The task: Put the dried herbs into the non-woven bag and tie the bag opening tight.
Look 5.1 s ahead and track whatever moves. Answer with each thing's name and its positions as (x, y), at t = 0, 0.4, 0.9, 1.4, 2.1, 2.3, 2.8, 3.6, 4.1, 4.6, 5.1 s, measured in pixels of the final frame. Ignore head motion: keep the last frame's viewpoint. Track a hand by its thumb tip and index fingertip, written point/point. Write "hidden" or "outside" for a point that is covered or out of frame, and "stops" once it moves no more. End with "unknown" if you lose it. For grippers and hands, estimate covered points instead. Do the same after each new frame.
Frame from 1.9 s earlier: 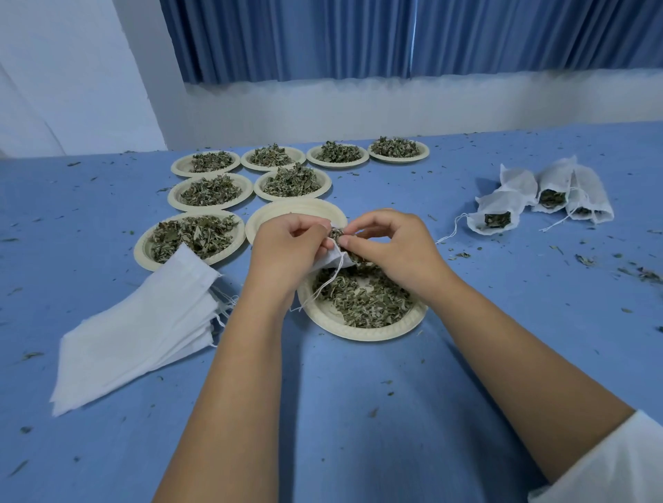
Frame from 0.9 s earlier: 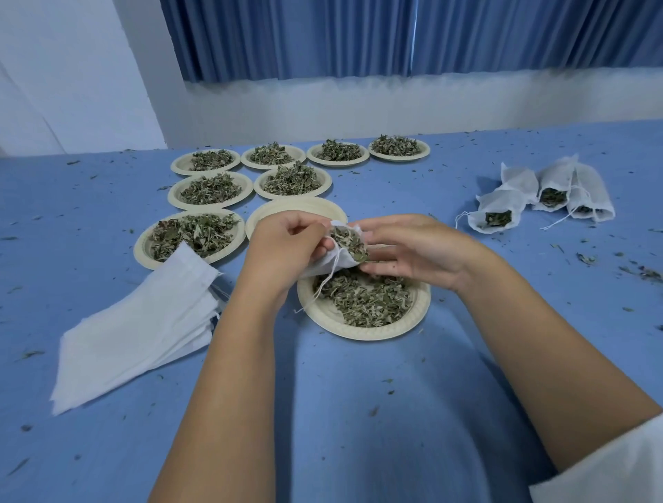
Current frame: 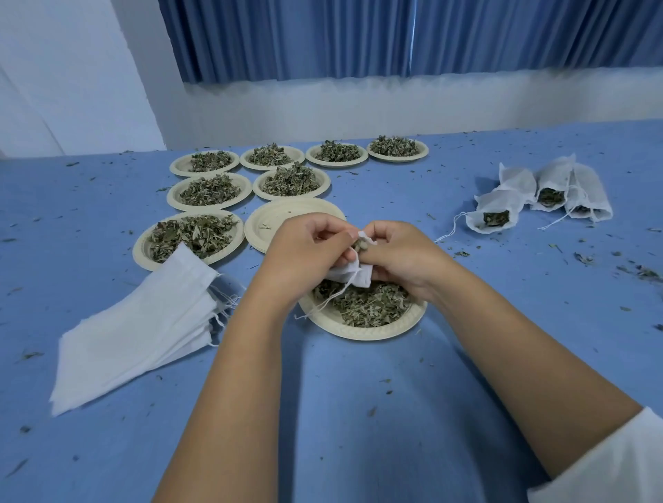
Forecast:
white non-woven drawstring bag: (350, 265) (341, 255) (339, 252) (338, 254) (345, 260) (344, 259) (326, 245) (327, 247) (320, 238) (334, 250) (331, 259)
dried green herbs: (365, 301) (365, 301) (365, 301) (365, 301) (365, 301) (365, 301) (365, 301) (357, 289) (359, 239) (351, 215) (352, 245)
left hand: (352, 234)/(359, 237) (332, 225)/(341, 227) (327, 225)/(336, 226) (327, 225)/(335, 226) (337, 230)/(347, 231) (336, 225)/(344, 228) (312, 214)/(318, 217) (311, 218)/(319, 218) (300, 209)/(307, 208) (321, 211)/(334, 218) (335, 227)/(344, 232)
right hand: (342, 252)/(352, 247) (348, 243)/(338, 235) (342, 263)/(335, 236) (343, 250)/(338, 242) (338, 251)/(329, 242) (343, 241)/(333, 239) (358, 275)/(353, 262) (357, 305)/(347, 278) (356, 249)/(360, 231) (341, 225)/(345, 225) (346, 263)/(344, 252)

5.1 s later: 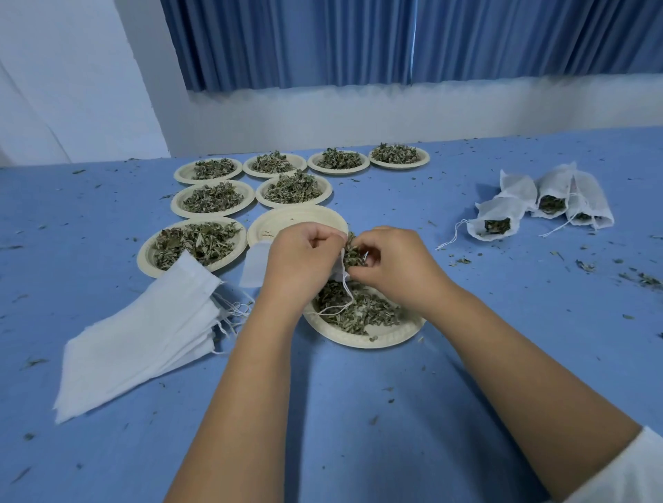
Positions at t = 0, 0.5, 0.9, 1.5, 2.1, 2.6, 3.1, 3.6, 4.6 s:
white non-woven drawstring bag: (334, 267) (329, 261) (340, 258) (336, 251) (342, 255) (340, 255) (344, 260) (330, 251) (322, 239)
dried green herbs: (354, 253) (342, 250) (351, 250) (356, 309) (356, 309) (356, 309) (356, 309) (347, 303) (362, 267)
left hand: (337, 235)/(346, 240) (331, 231)/(338, 234) (342, 236)/(358, 244) (329, 225)/(338, 229) (336, 229)/(344, 235) (337, 226)/(343, 233) (340, 230)/(348, 236) (314, 223)/(322, 229) (297, 209)/(309, 211)
right hand: (348, 271)/(346, 259) (343, 250)/(346, 239) (340, 258)/(338, 252) (345, 241)/(340, 242) (337, 256)/(342, 251) (343, 253)/(336, 249) (337, 255)/(337, 259) (329, 320)/(312, 282) (348, 260)/(349, 247)

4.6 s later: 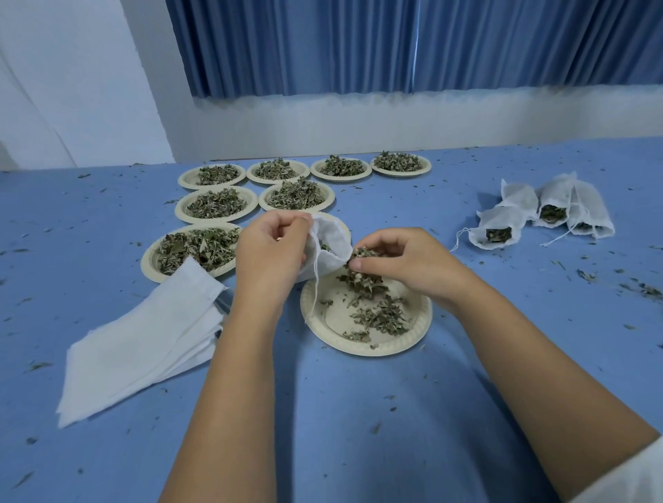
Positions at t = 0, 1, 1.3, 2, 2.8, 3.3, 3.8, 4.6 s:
white non-woven drawstring bag: (325, 247) (351, 255) (349, 261) (348, 268) (345, 266) (356, 280) (345, 253) (346, 253)
dried green herbs: (365, 275) (388, 218) (373, 236) (369, 259) (360, 259) (368, 283) (356, 251) (356, 248)
left hand: (301, 217)/(313, 218) (336, 231)/(337, 242) (341, 234)/(343, 242) (353, 238)/(355, 246) (348, 235)/(352, 247) (366, 254)/(367, 263) (334, 232)/(338, 239) (341, 229)/(343, 237)
right hand: (351, 267)/(351, 254) (389, 205)/(384, 203) (370, 225)/(364, 221) (357, 269)/(362, 261) (349, 256)/(360, 241) (352, 272)/(354, 264) (359, 247)/(349, 244) (354, 250)/(361, 243)

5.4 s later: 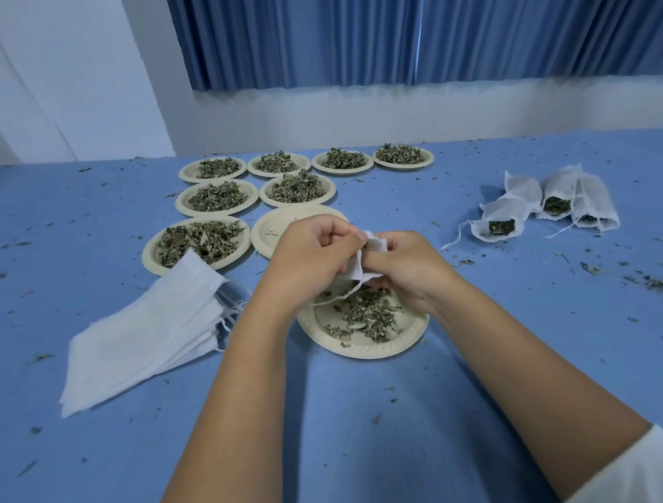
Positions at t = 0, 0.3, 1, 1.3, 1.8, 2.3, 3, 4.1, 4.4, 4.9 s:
white non-woven drawstring bag: (363, 259) (356, 256) (366, 267) (343, 242) (341, 241) (335, 237) (331, 233) (360, 269) (348, 258) (359, 259)
dried green herbs: (368, 314) (368, 314) (368, 314) (368, 314) (360, 305) (368, 282) (390, 219) (369, 269) (357, 248) hidden
left hand: (360, 234)/(364, 243) (350, 229)/(355, 236) (372, 239)/(374, 247) (327, 220)/(333, 223) (325, 218)/(326, 225) (314, 214)/(321, 219) (313, 210)/(320, 213) (367, 242)/(371, 247) (345, 229)/(351, 237) (356, 234)/(362, 241)
right hand: (345, 260)/(352, 259) (348, 258)/(354, 258) (367, 261)/(364, 259) (353, 234)/(347, 249) (356, 338)/(334, 299) (356, 294)/(350, 283) (385, 217)/(376, 206) (370, 263)/(369, 253) (363, 247)/(352, 233) (350, 258)/(348, 246)

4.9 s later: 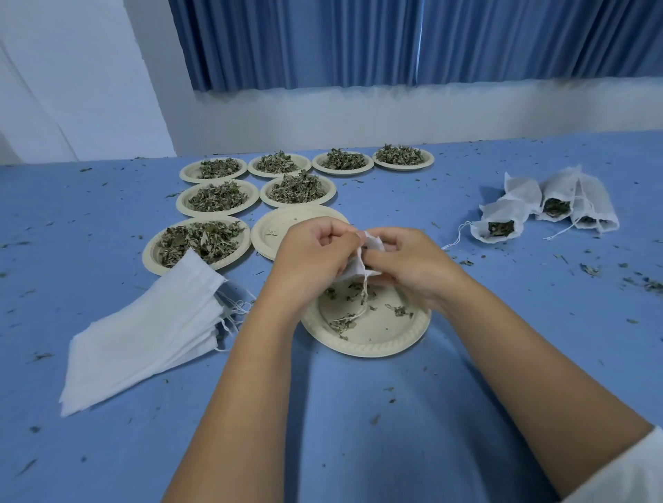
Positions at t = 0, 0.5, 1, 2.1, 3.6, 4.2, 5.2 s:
white non-woven drawstring bag: (358, 259) (355, 258) (357, 261) (340, 235) (306, 224) (321, 226) (331, 230)
dried green herbs: hidden hidden hidden (340, 223) (303, 206) (362, 283) (360, 293)
beige paper plate: (365, 307) (365, 307) (365, 307) (365, 307) (360, 305) (371, 296) (374, 296)
left hand: (356, 235)/(362, 242) (351, 233)/(356, 241) (356, 236)/(362, 243) (314, 216)/(319, 216) (273, 202)/(282, 201) (293, 209)/(301, 208) (307, 211)/(312, 211)
right hand: (350, 259)/(348, 247) (351, 255)/(346, 261) (348, 258)/(347, 257) (359, 229)/(351, 245) (331, 327)/(321, 281) (341, 297)/(332, 281) (397, 258)/(379, 271)

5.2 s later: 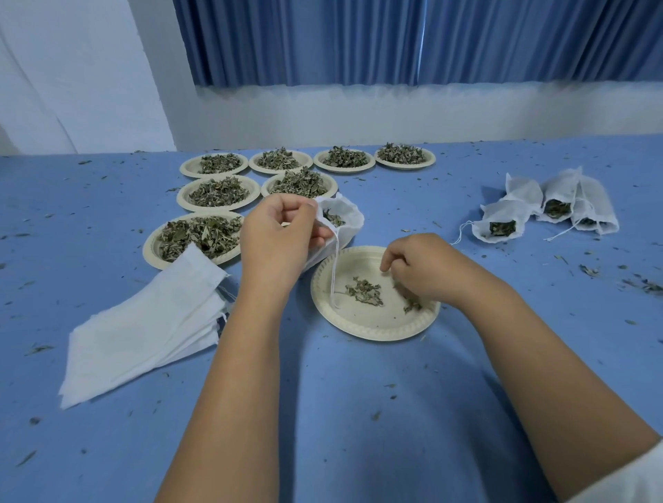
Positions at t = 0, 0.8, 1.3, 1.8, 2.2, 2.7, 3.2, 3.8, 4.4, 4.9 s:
white non-woven drawstring bag: (335, 227) (336, 226) (336, 227) (336, 227) (335, 226) (338, 224) (365, 240) (351, 237) (358, 249) (358, 253)
dried green herbs: (365, 291) (365, 291) (365, 291) (354, 289) (356, 289) (401, 257) (398, 213) (355, 218) hidden hidden
left hand: (311, 207)/(316, 207) (309, 207)/(316, 207) (309, 207)/(316, 207) (310, 207)/(315, 208) (309, 206)/(316, 207) (313, 206)/(319, 206) (348, 217)/(354, 224) (347, 210)/(353, 224) (356, 224)/(362, 236) (355, 226)/(363, 238)
right hand: (399, 256)/(381, 269) (373, 296)/(349, 278) (395, 311)/(368, 294) (351, 311)/(336, 272) (351, 292)/(341, 291) (385, 247)/(381, 244) (395, 198)/(393, 187) (359, 222)/(355, 211) (363, 251)/(353, 239) (359, 244)/(351, 252)

